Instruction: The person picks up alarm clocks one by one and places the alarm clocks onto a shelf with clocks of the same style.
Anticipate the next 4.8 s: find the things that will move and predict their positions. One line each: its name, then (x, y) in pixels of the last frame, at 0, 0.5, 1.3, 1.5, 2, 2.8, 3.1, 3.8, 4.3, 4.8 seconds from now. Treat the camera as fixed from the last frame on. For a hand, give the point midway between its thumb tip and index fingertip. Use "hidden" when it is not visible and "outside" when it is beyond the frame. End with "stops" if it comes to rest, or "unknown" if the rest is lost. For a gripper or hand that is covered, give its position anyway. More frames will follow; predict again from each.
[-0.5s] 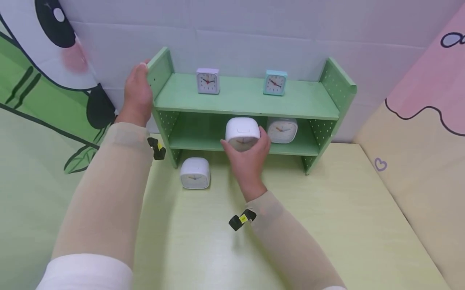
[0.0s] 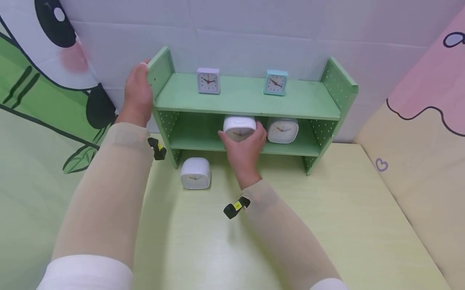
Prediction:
left hand: (141, 62) (142, 62) (141, 62) (142, 63) (135, 61) (128, 128) (143, 153) (170, 170) (183, 171) (189, 170)
right hand: (233, 125) (232, 124) (234, 126) (237, 130) (268, 121) (349, 66) (348, 66) (343, 72) stops

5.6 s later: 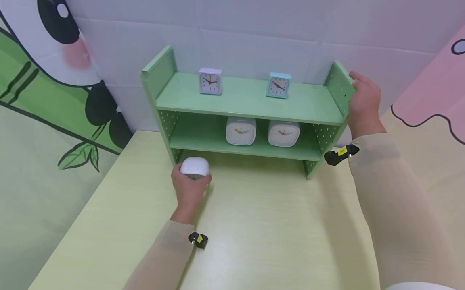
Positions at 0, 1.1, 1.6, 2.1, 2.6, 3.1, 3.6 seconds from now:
white rounded alarm clock: (195, 172) (186, 144) (190, 134) (196, 128) (200, 127) stops
left hand: (190, 168) (181, 144) (184, 132) (189, 126) (194, 124) stops

